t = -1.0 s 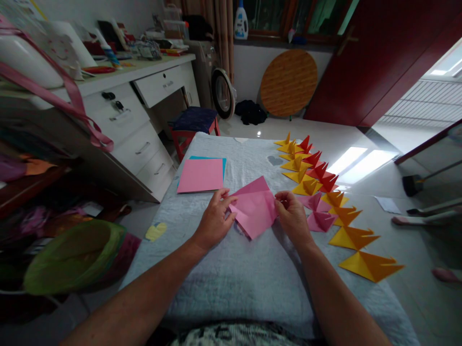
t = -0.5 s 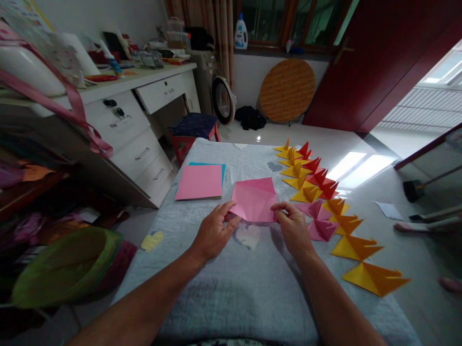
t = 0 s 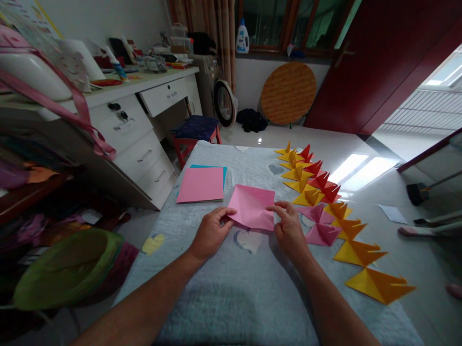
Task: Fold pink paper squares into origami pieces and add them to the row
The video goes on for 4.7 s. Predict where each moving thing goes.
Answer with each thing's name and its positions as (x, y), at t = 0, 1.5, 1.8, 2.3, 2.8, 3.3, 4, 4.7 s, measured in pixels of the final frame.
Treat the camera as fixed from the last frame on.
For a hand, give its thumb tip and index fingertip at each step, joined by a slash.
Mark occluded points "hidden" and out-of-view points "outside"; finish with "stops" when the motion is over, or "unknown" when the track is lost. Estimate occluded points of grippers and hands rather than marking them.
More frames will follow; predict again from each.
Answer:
left hand: (230, 222)/(236, 214) (230, 230)/(240, 229) (231, 231)/(235, 232) (227, 232)/(226, 234) (225, 233)/(223, 237) (223, 233)/(222, 236) (225, 228)/(223, 233) (254, 285)/(254, 245)
right hand: (279, 227)/(266, 212) (259, 221)/(262, 204) (248, 244)/(248, 220) (253, 235)/(246, 238) (258, 231)/(254, 233) (260, 222)/(260, 229) stops

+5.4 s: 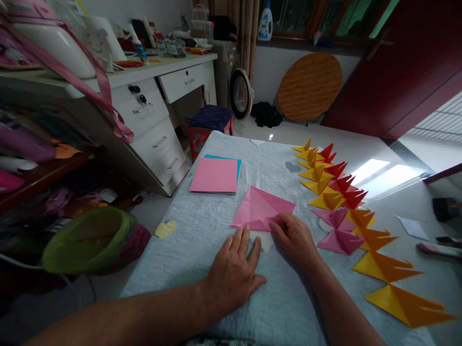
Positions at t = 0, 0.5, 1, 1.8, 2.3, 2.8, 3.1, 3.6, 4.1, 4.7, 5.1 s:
left hand: (267, 279)/(259, 240) (243, 233)/(247, 231) (236, 225)/(238, 230) (233, 221)/(233, 226) (233, 219)/(231, 223) (229, 218)/(228, 221) (226, 215)/(227, 219) (267, 280)/(268, 236) (267, 277)/(263, 235) stops

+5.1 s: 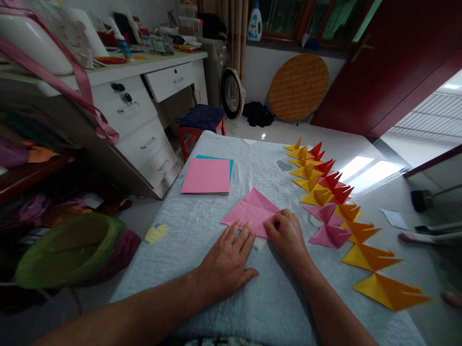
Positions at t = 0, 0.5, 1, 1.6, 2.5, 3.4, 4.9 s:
left hand: (260, 275)/(255, 233) (259, 274)/(255, 234) (243, 260)/(235, 229) (234, 255)/(225, 227) (245, 238)/(256, 226) (230, 220)/(236, 220) (221, 228)/(223, 232)
right hand: (267, 221)/(271, 229) (260, 234)/(255, 237) (240, 253)/(240, 231) (269, 269)/(270, 243) (268, 238)/(264, 242) (267, 244)/(255, 243) (262, 234)/(258, 240)

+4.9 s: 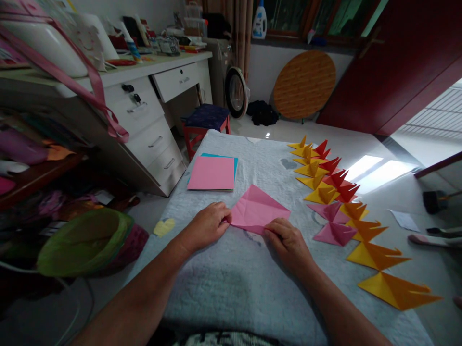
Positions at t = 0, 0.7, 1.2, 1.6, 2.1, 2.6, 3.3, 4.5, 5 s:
left hand: (225, 224)/(228, 228) (227, 222)/(227, 226) (230, 221)/(227, 225) (229, 220)/(227, 225) (228, 220)/(227, 225) (254, 247)/(260, 231) (260, 278)/(251, 231) (251, 271)/(239, 227) (234, 246)/(221, 213)
right hand: (266, 230)/(262, 235) (267, 225)/(266, 232) (268, 223)/(271, 232) stops

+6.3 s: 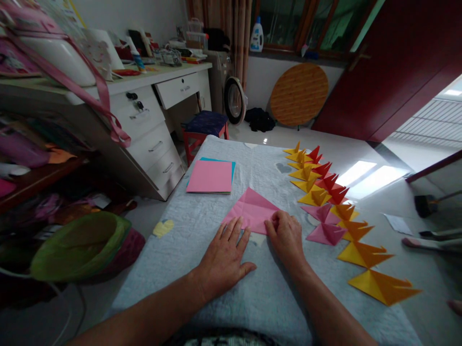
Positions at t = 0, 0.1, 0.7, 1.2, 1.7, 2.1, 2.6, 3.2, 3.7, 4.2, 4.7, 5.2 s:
creased pink paper square: (252, 210) (251, 210) (253, 211) (254, 213) (254, 213) (254, 212) (257, 209) (254, 201) (249, 212) (245, 218) stops
left hand: (254, 265)/(250, 230) (254, 265)/(250, 230) (245, 259)/(239, 229) (233, 250)/(229, 227) (225, 243)/(222, 223) (234, 236)/(241, 205) (230, 230)/(241, 199) (237, 227)/(246, 225) (241, 234)/(245, 233) (244, 244)/(250, 245) (252, 245)/(252, 245) (249, 239)/(252, 243)
right hand: (270, 220)/(270, 222) (270, 222)/(268, 220) (244, 247)/(240, 229) (267, 254)/(264, 237) (277, 243)/(277, 238) (271, 233)/(264, 223) (283, 232)/(274, 227) (280, 228)/(275, 224) (279, 229)/(274, 227) (281, 233)/(273, 216) (279, 228)/(270, 228) (275, 233)/(265, 223)

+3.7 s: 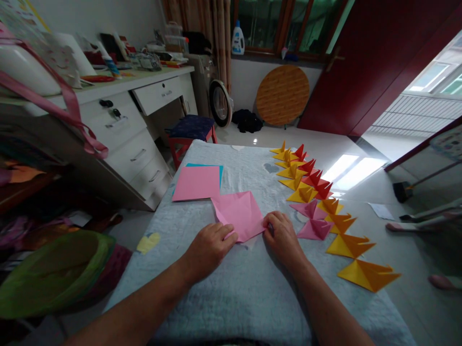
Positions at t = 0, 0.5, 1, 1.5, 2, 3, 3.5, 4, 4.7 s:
left hand: (231, 239)/(235, 238) (235, 249)/(242, 249) (243, 250)/(244, 250) (239, 244)/(243, 247) (237, 239)/(233, 246) (228, 231)/(223, 235) (225, 229)/(221, 234) (230, 245)/(233, 242) (227, 244)/(235, 247)
right hand: (269, 230)/(264, 228) (272, 233)/(263, 217) (270, 229)/(261, 229) (266, 235)/(255, 225) (263, 230)/(258, 232) (265, 228)/(264, 232) (265, 228)/(265, 232) (272, 232)/(266, 226) (269, 232)/(262, 226)

